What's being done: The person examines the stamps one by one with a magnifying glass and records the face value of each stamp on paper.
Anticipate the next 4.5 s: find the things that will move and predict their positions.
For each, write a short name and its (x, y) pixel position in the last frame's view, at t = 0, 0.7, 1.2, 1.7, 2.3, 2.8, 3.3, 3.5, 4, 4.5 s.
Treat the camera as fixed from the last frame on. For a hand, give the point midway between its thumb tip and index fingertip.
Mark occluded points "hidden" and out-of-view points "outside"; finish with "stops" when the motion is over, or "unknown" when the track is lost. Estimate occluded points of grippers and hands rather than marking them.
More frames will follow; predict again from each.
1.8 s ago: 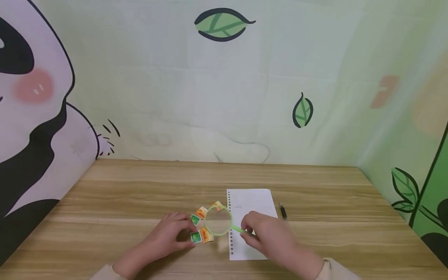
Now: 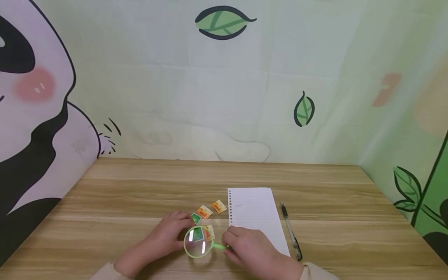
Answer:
green magnifying glass: (199, 242) (212, 227) (240, 202) (268, 190) (296, 195) (305, 202) (308, 207) (309, 206) (309, 206) (315, 204)
left hand: (195, 230) (197, 229) (202, 224) (213, 217) (225, 215) (231, 218) (229, 221) stops
right hand: (222, 240) (234, 229) (256, 213) (278, 205) (301, 212) (309, 216) (310, 220) (311, 221) (311, 217) (297, 210)

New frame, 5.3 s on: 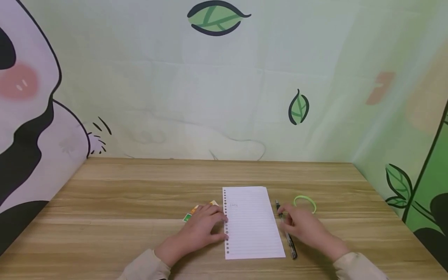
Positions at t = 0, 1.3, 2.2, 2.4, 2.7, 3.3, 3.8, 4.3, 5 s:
black and clear pen: (287, 232) (283, 213) (293, 206) (293, 206) (292, 207) (296, 208) (291, 202) (278, 196) (271, 201)
right hand: (272, 212) (272, 199) (270, 193) (269, 189) (268, 193) (266, 197) (259, 194) (248, 189) (242, 197)

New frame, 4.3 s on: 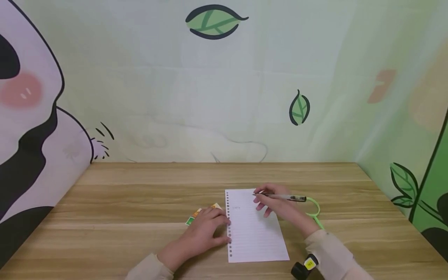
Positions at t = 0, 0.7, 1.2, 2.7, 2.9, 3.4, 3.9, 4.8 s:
black and clear pen: (280, 197) (274, 203) (272, 205) (273, 203) stops
right hand: (250, 191) (244, 199) (244, 200) (246, 201) stops

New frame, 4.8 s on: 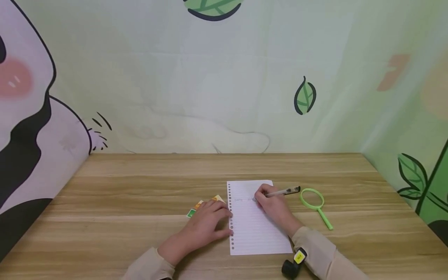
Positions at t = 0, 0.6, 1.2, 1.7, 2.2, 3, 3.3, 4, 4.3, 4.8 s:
black and clear pen: (277, 193) (280, 192) (280, 192) (282, 191) (290, 189) (305, 193) (302, 205) (301, 212) (297, 210) (295, 214)
right hand: (252, 193) (252, 191) (251, 188) (253, 186) (259, 182) (270, 183) (274, 188) (286, 181) (284, 181) (282, 184)

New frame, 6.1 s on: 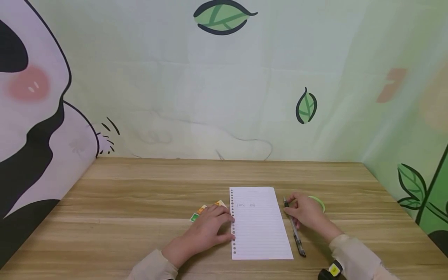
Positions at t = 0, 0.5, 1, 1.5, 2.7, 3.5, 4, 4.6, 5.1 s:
green magnifying glass: (316, 204) (316, 204) (316, 204) (316, 204) (317, 211) (302, 186) (274, 180) (238, 192) (216, 208)
left hand: (231, 222) (231, 222) (231, 221) (225, 209) (205, 207) stops
right hand: (278, 201) (283, 197) (300, 194) (312, 210) (314, 219) (301, 195) (278, 189) (251, 199) (234, 210)

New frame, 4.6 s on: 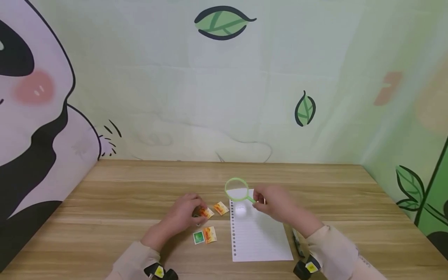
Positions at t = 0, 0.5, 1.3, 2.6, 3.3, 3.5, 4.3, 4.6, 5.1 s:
green magnifying glass: (237, 190) (217, 206) (210, 214) (215, 210) (257, 188) (268, 187) (308, 203) (311, 208) (315, 209)
left hand: (206, 208) (204, 209) (202, 209) (204, 209) (216, 207) (220, 208) (232, 225) stops
right hand: (251, 200) (234, 211) (227, 217) (233, 213) (268, 201) (277, 201) (309, 217) (312, 221) (313, 223)

